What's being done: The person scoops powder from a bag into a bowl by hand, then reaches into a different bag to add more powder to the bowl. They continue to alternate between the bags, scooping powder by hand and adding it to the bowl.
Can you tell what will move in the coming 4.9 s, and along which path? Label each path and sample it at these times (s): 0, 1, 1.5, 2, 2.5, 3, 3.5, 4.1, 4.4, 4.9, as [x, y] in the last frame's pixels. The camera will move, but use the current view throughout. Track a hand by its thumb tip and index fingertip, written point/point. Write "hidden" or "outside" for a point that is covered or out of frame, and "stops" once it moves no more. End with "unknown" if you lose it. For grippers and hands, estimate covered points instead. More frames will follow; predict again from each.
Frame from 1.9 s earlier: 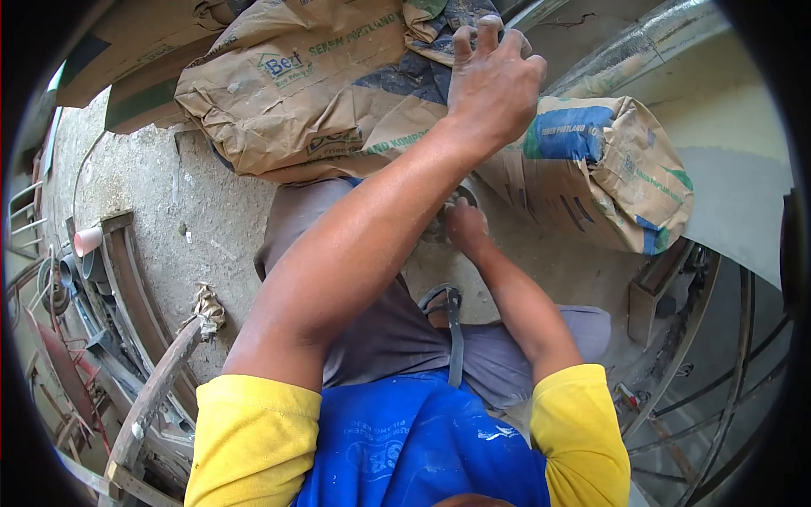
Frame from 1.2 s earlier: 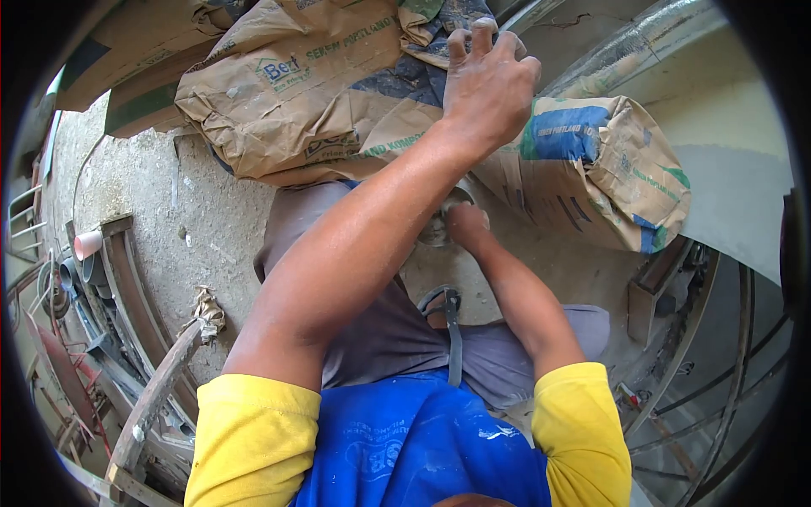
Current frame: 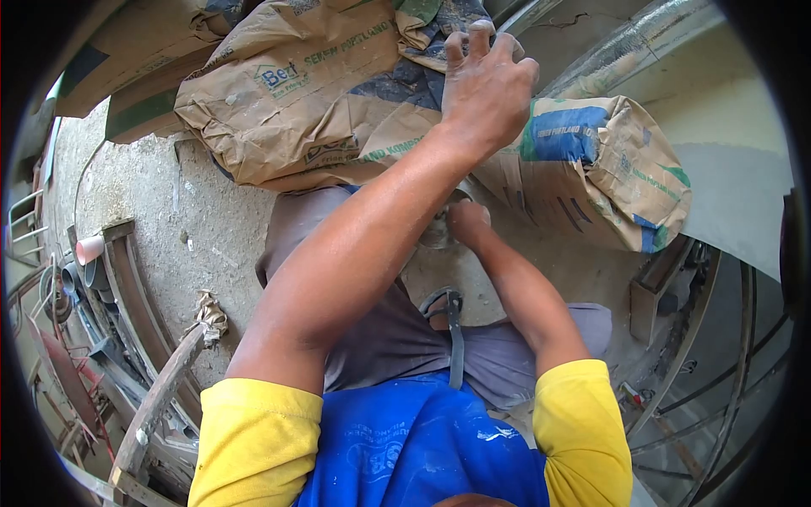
small mixing trowel: [445, 212] [448, 215] hidden hidden hidden hidden hidden [469, 181] [469, 181] [464, 166]
handful of pale mortar powder: hidden hidden hidden hidden hidden hidden outside [487, 219] [446, 222] hidden
left hand: [518, 79]/[524, 76] [517, 80]/[523, 78] [517, 81]/[527, 73] [514, 76]/[521, 53] [517, 76]/[522, 49] [516, 77]/[526, 44] [520, 70]/[535, 54] [510, 71]/[531, 74] stops
right hand: [453, 214]/[452, 214] [457, 199]/[458, 201] [565, 74]/[563, 73] outside outside outside unknown

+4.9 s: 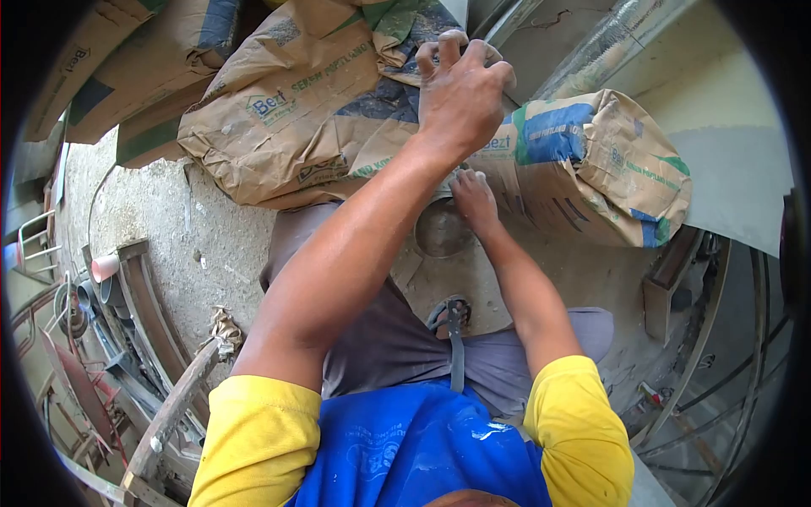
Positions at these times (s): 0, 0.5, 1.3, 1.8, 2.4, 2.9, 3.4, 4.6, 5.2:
small mixing trowel: [461, 175] [455, 211] [443, 231] [458, 204] [460, 219] [463, 221] [459, 227] [448, 229] [452, 200]
right hand: [460, 187]/[457, 182] [467, 214]/[468, 217] [454, 228]/[456, 232] [461, 211]/[467, 213] [474, 211]/[478, 218] [475, 225]/[476, 224] [468, 228]/[469, 229] [454, 228]/[456, 230] [459, 201]/[461, 199]

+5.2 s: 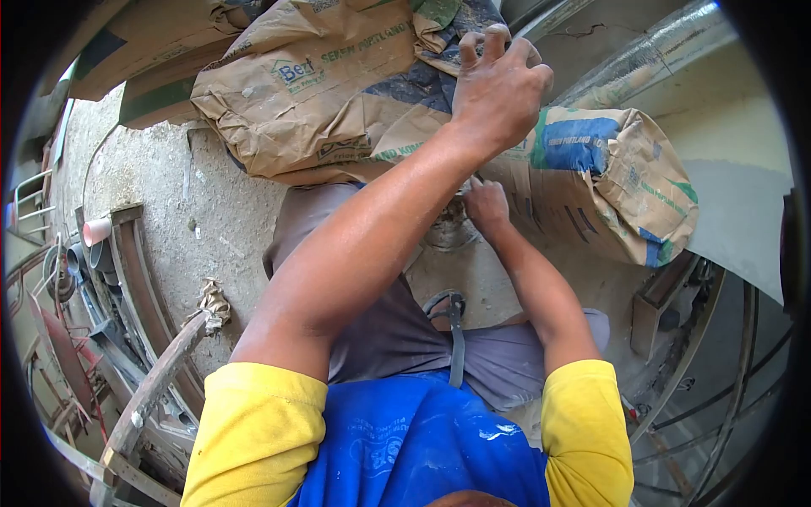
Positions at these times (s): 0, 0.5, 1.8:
small mixing trowel: [463, 194] [475, 203] [468, 225]
right hand: [469, 196]/[471, 195] [487, 202]/[492, 209] [483, 217]/[484, 224]

